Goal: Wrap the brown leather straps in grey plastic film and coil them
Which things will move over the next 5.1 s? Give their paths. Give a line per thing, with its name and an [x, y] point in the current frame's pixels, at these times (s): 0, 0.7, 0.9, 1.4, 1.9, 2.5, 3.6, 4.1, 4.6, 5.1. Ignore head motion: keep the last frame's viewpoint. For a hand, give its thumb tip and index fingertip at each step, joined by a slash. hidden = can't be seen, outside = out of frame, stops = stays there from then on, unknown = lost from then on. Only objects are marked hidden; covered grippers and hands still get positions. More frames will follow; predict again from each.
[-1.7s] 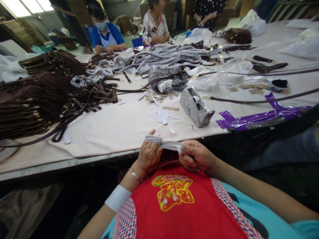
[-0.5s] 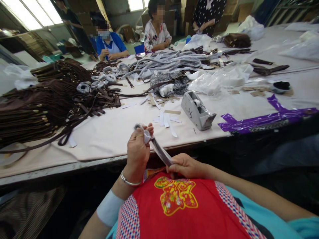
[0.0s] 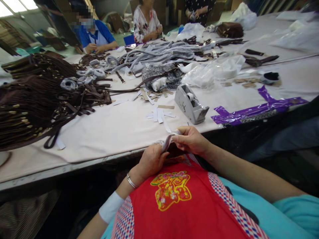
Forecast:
brown strap in grey film sleeve: [166, 141] [137, 131] [140, 134] [168, 150] [133, 99] [129, 102] [153, 157] [153, 142] [162, 158] [161, 169]
left hand: [167, 155]/[166, 154] [124, 121]/[132, 125] [140, 129]/[142, 127] [164, 153]/[166, 173] [100, 80]/[118, 89] [139, 102]/[140, 102] [141, 147]/[153, 160] [135, 141]/[153, 145] [162, 155]/[163, 164] [164, 173]/[168, 174]
right hand: [172, 137]/[177, 141] [162, 164]/[163, 168] [169, 163]/[172, 171] [176, 136]/[181, 143] [180, 126]/[177, 133] [166, 143]/[168, 151] [170, 152]/[165, 149] [159, 140]/[154, 145] [166, 158]/[168, 155] [164, 175]/[167, 167]

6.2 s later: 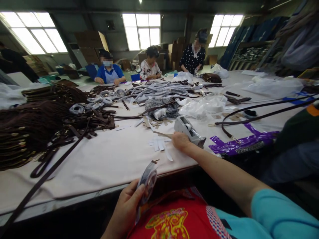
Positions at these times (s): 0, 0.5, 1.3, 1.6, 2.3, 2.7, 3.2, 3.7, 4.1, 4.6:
brown strap in grey film sleeve: [148, 181] [147, 180] [141, 181] [143, 169] [154, 171] [159, 199] [162, 207] [164, 208] [162, 203] [165, 183]
tan and white paper strip: [165, 134] [163, 135] [161, 133] [158, 172] [158, 174] [164, 199] [165, 204] [166, 207] [164, 201] [162, 185]
left hand: [145, 186]/[150, 181] [145, 186]/[150, 185] [140, 182]/[142, 185] [139, 169]/[141, 167] [155, 175]/[155, 179] [168, 204]/[169, 206] [171, 210]/[171, 215] [171, 210]/[171, 219] [169, 204]/[166, 214] [164, 187]/[165, 194]

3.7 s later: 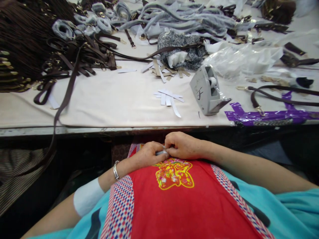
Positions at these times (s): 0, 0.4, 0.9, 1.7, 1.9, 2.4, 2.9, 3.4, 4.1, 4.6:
brown strap in grey film sleeve: [161, 152] [161, 148] [167, 134] [171, 132] [174, 131] [173, 130] [174, 131] [173, 131] [176, 129] [164, 131]
tan and white paper strip: [165, 152] [164, 147] [164, 136] [167, 135] [169, 133] [168, 132] [170, 133] [169, 134] [176, 134] [168, 132]
piece of clear tape: hidden hidden hidden [227, 100] [225, 100] [227, 104] [229, 107] [232, 100] [185, 100] [166, 124]
left hand: [168, 155]/[165, 160] [166, 151]/[162, 156] [165, 137]/[165, 142] [170, 137]/[172, 133] [172, 137]/[175, 131] [171, 135]/[173, 130] [172, 135]/[174, 131] [170, 136]/[172, 132] [174, 136]/[173, 141] [168, 135]/[166, 132]
right hand: [168, 151]/[168, 153] [166, 151]/[169, 150] [181, 134]/[177, 132] [230, 102]/[229, 105] [226, 105]/[226, 108] [228, 108]/[228, 113] [229, 109]/[231, 113] [235, 111]/[230, 103] [195, 111]/[185, 103] [169, 126]/[163, 123]

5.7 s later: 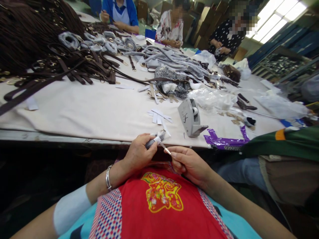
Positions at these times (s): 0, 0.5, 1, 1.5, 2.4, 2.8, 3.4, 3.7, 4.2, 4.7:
brown strap in grey film sleeve: [157, 139] [163, 142] [166, 142] [168, 142] [162, 146] [160, 147] [163, 147] [163, 153] stops
tan and white paper strip: [158, 139] [160, 141] [167, 144] [169, 146] [165, 151] [162, 152] [163, 152] [164, 153] [162, 151] [163, 147]
left hand: [156, 143]/[158, 141] [163, 142]/[161, 146] [169, 147]/[167, 149] [169, 150]/[168, 150] [162, 158]/[164, 156] [159, 159]/[162, 159] [163, 157]/[162, 159] [165, 157]/[164, 161] [164, 154]/[163, 160] [164, 152]/[170, 152]
right hand: [171, 155]/[166, 154] [168, 152]/[167, 155] [164, 143]/[164, 146] unknown

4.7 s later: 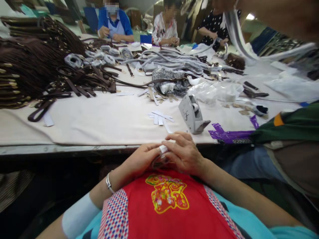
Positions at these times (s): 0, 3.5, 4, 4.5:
brown strap in grey film sleeve: hidden [97, 106] [127, 139] [175, 149]
right hand: [169, 156]/[163, 148] [142, 60]/[138, 64] [197, 161]/[194, 164] [210, 175]/[209, 176]

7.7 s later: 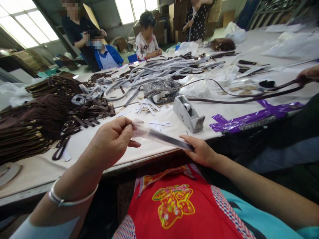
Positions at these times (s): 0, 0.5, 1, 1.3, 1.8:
brown strap in grey film sleeve: [163, 138] [161, 129] [176, 132] [173, 133] [173, 146]
left hand: [140, 129]/[138, 131] [139, 115]/[138, 119] [135, 120]/[134, 119] [177, 147]/[173, 142] [157, 148]/[156, 153]
right hand: [186, 149]/[178, 137] [176, 138]/[170, 128] [182, 130]/[173, 128] [180, 129]/[173, 129] [178, 154]/[168, 146]

